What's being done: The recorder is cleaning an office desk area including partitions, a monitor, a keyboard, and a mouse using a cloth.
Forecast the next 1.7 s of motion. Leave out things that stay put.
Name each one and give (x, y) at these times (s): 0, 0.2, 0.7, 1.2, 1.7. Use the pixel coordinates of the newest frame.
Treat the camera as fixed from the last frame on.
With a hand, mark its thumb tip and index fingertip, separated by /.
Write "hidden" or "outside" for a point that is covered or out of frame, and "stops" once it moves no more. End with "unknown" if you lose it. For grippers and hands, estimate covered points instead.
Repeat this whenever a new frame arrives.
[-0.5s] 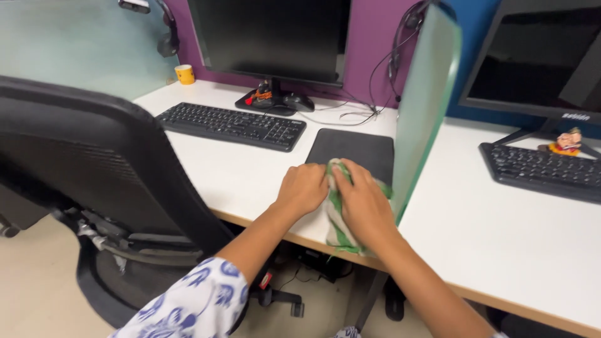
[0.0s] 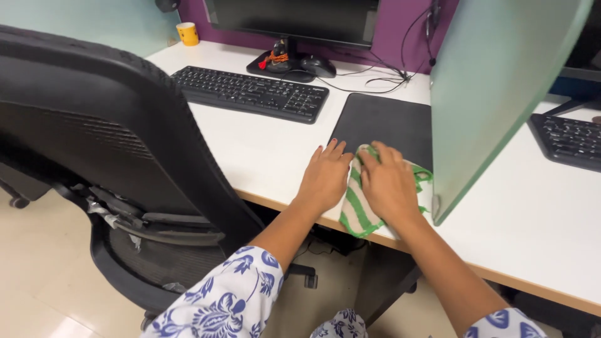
black mesh-back office chair: (127, 183) (127, 183) (127, 183) (110, 188) (151, 193)
left hand: (345, 168)/(350, 156) (341, 170)/(341, 164) (290, 95)/(281, 81) (247, 133)/(233, 130) (247, 220)/(243, 210)
right hand: (364, 170)/(363, 152) (359, 165)/(357, 145) (269, 182)/(269, 149) (215, 172)/(227, 154) (236, 231)/(237, 218)

